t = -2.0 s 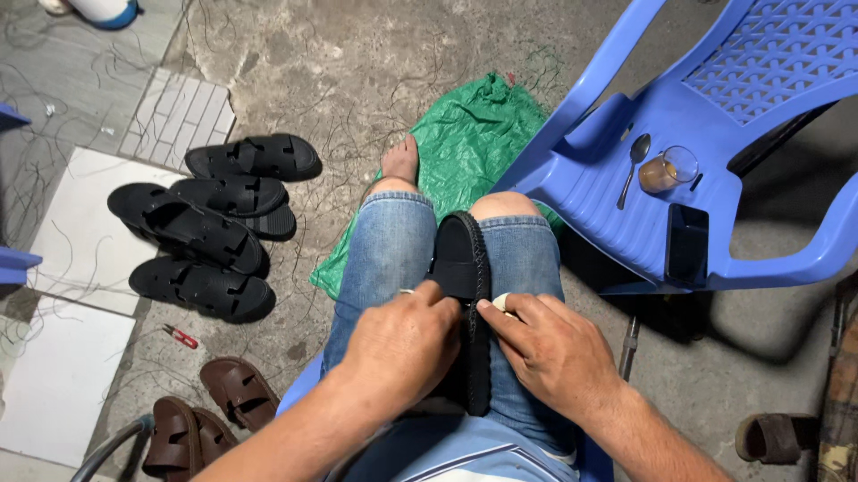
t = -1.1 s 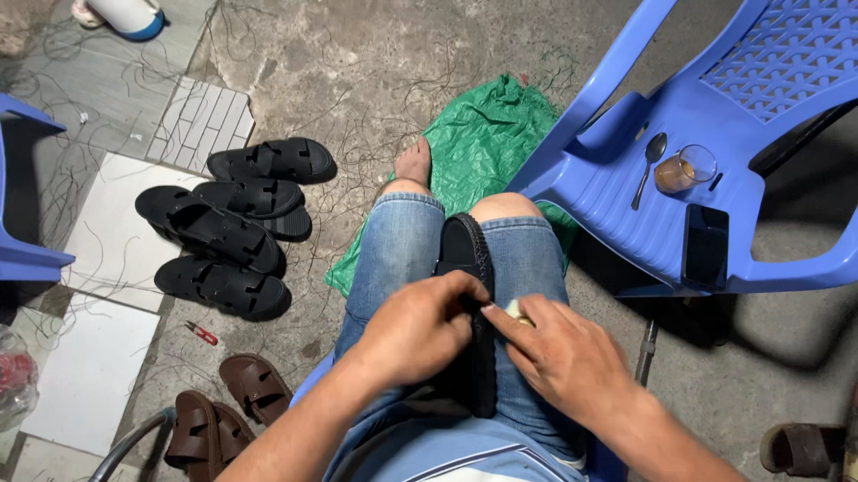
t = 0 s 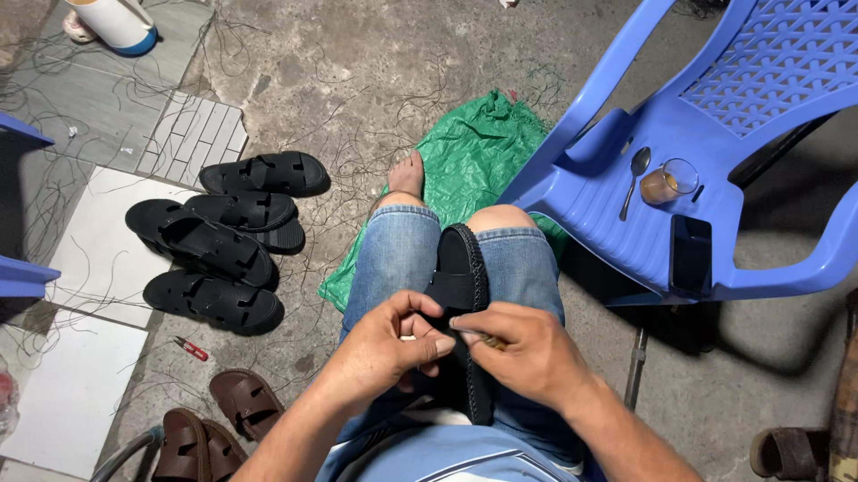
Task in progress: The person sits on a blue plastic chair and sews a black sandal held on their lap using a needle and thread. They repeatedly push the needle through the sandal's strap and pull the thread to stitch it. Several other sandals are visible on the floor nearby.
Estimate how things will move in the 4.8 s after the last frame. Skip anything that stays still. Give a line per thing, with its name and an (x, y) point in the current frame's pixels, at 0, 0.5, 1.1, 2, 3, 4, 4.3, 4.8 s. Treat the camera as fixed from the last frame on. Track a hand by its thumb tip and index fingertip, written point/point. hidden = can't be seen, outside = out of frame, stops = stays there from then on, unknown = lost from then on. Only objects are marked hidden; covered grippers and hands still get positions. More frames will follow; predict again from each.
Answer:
brass-handled sewing awl: (488, 337) (715, 270) (529, 333) hidden hidden (515, 338) (538, 340) (528, 343)
black sewing thread: (449, 335) (437, 329) (461, 333) (526, 287) hidden (483, 311) hidden hidden
left hand: (451, 342)/(438, 317) (421, 346)/(404, 357) (478, 368)/(449, 316) (193, 268)/(227, 263) (221, 355)/(236, 352) (120, 345)/(106, 310) (491, 342)/(470, 296) (454, 353)/(452, 328)
right hand: (468, 336)/(453, 323) (700, 242)/(717, 223) (502, 331)/(499, 326) (583, 302)/(559, 268) (613, 296)/(591, 273) (487, 347)/(502, 289) (518, 338)/(510, 298) (529, 352)/(502, 324)

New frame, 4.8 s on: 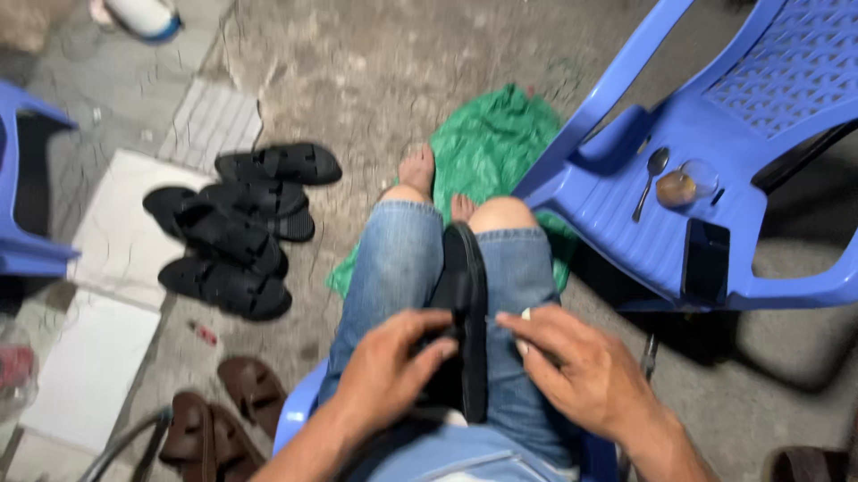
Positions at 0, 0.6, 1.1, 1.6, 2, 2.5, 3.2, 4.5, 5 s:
brass-handled sewing awl: (523, 340) (515, 328) (509, 319) (503, 311) hidden hidden hidden (545, 321) (538, 328)
black sewing thread: hidden hidden hidden hidden hidden hidden (474, 326) (508, 316) (443, 318)
left hand: (449, 346)/(449, 321) (482, 345)/(474, 297) (463, 341)/(449, 314) (465, 324)/(463, 311) (469, 327)/(470, 314) (469, 320)/(472, 309) (467, 334)/(478, 329) (442, 300)/(460, 282) (434, 342)/(432, 315)
right hand: (524, 349)/(498, 320) (523, 328)/(496, 296) (521, 339)/(502, 313) (518, 333)/(489, 304) (514, 332)/(488, 300) (492, 309)/(480, 295) (500, 325)/(487, 298) (556, 343)/(523, 299) (505, 332)/(490, 323)

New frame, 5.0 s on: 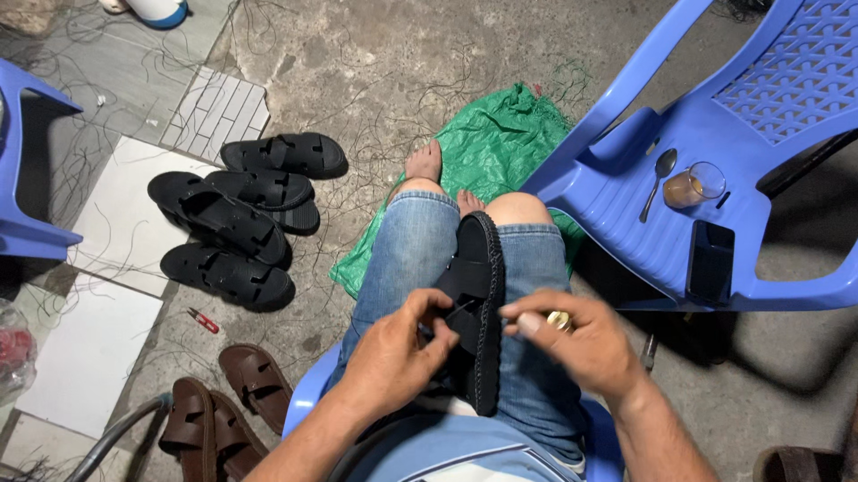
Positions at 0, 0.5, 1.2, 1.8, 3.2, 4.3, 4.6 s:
brass-handled sewing awl: (554, 320) (782, 264) (541, 314) (548, 327) hidden hidden hidden
black sewing thread: (459, 309) (650, 252) (500, 303) (505, 329) hidden hidden hidden
left hand: (448, 333)/(447, 307) (444, 313)/(434, 321) (487, 351)/(460, 303) (477, 333)/(474, 286) (487, 307)/(492, 300) (469, 325)/(473, 327) (473, 310)/(475, 297)
right hand: (521, 323)/(506, 315) (848, 197)/(834, 217) (516, 310)/(509, 303) (515, 326)/(519, 334) (520, 319)/(500, 295) (517, 313)/(505, 300) (520, 307)/(512, 297)

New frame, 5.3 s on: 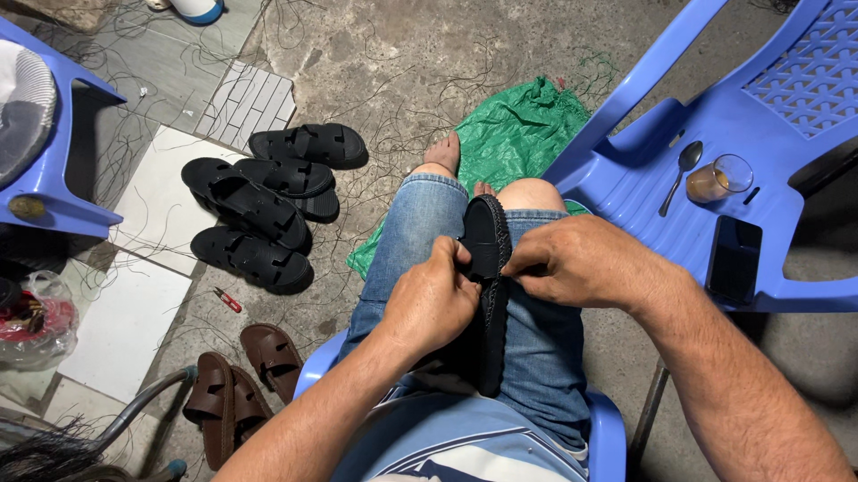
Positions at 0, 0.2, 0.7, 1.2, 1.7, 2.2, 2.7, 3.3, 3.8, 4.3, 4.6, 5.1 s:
black sandal with stitched sole edge: (485, 295) (485, 293) (480, 294) (479, 295) (475, 291) (479, 291) (479, 295) (470, 274) stops
brass-handled sewing awl: hidden hidden (587, 303) (547, 304) (583, 241) (534, 280) (545, 290) (616, 263) (747, 250) (749, 244) (748, 241) (557, 266)
black sewing thread: hidden hidden (528, 288) (461, 287) (517, 274) (488, 277) (499, 280) hidden hidden hidden hidden hidden
left hand: (470, 287)/(459, 261) (485, 292)/(480, 264) (465, 259)/(483, 256) (458, 312)/(459, 277) (459, 282)/(453, 272) (443, 319)/(440, 324) (480, 316)/(460, 291) (415, 288)/(434, 290) (463, 159)/(464, 140) (471, 130)/(469, 117) (466, 154)/(466, 136) unknown
right hand: (521, 279)/(508, 275) (512, 287)/(504, 280) (558, 315)/(549, 257) (512, 309)/(507, 311) (542, 250)/(541, 242) (516, 278)/(516, 264) (518, 287)/(515, 282) (581, 251)/(585, 241) (716, 245)/(768, 237) (716, 240)/(775, 236) (716, 231)/(769, 229) (538, 258)/(537, 227)

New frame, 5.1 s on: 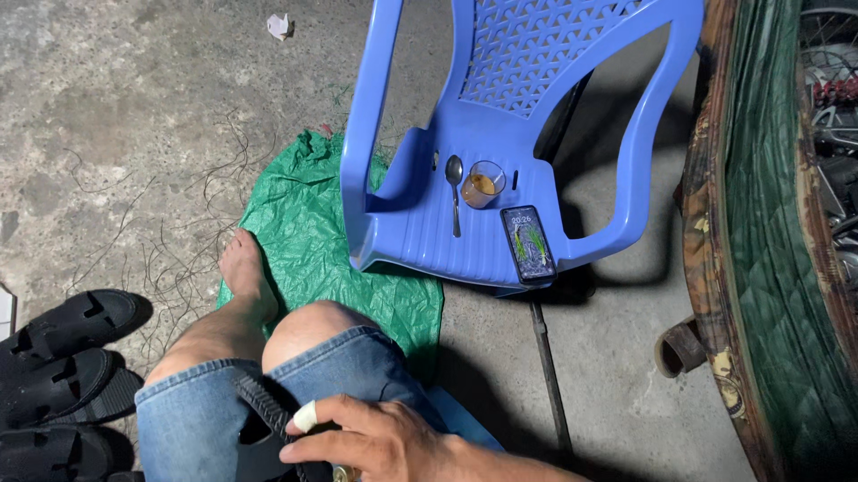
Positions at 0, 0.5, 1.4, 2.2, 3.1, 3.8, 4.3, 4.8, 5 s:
black sandal with stitched sole edge: (272, 439) (272, 439) (309, 465) (299, 474) outside outside outside outside outside
brass-handled sewing awl: (341, 473) (392, 464) hidden hidden hidden (341, 403) outside outside outside
right hand: (316, 473)/(293, 445) (377, 476)/(378, 465) (336, 470)/(287, 468) outside/(288, 470) (320, 474)/(296, 479) (371, 456)/(306, 455) outside outside outside

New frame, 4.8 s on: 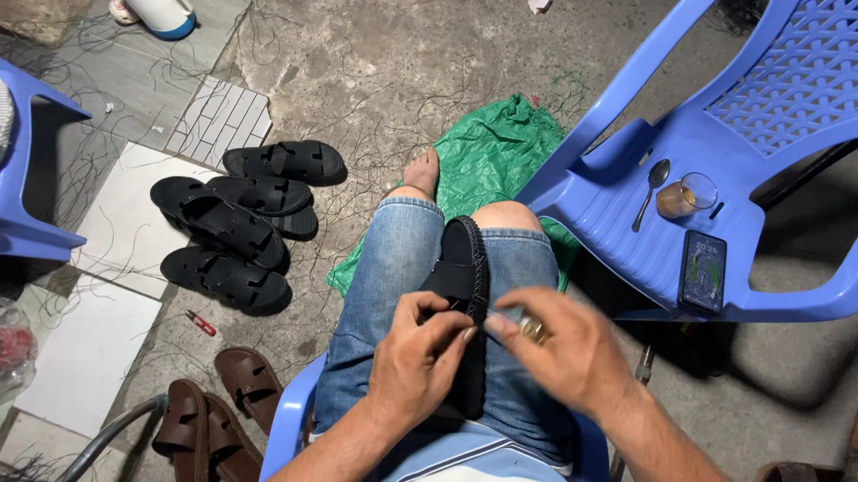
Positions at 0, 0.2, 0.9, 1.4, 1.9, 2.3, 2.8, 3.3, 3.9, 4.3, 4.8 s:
brass-handled sewing awl: (531, 328) (530, 337) (525, 320) (521, 309) (519, 321) hidden hidden hidden hidden hidden hidden
black sewing thread: (476, 323) (483, 330) (521, 296) (471, 303) (468, 306) (504, 306) hidden hidden hidden (436, 312) (474, 303)
left hand: (466, 335)/(468, 323) (473, 340)/(475, 328) (426, 337)/(415, 325) (434, 347)/(434, 328) (428, 334)/(440, 314) (385, 309)/(370, 267) (469, 316)/(465, 243) (473, 312)/(472, 243) (480, 308)/(475, 239) (410, 338)/(420, 323) (444, 325)/(464, 309)
right hand: (489, 332)/(493, 316) (492, 329)/(508, 335) (586, 295)/(597, 263) (490, 303)/(487, 299) (488, 317)/(487, 308) (550, 326)/(523, 294) (513, 309)/(490, 294) (514, 313)/(490, 295) (485, 294)/(481, 279) (504, 312)/(484, 288) (500, 301)/(488, 290)

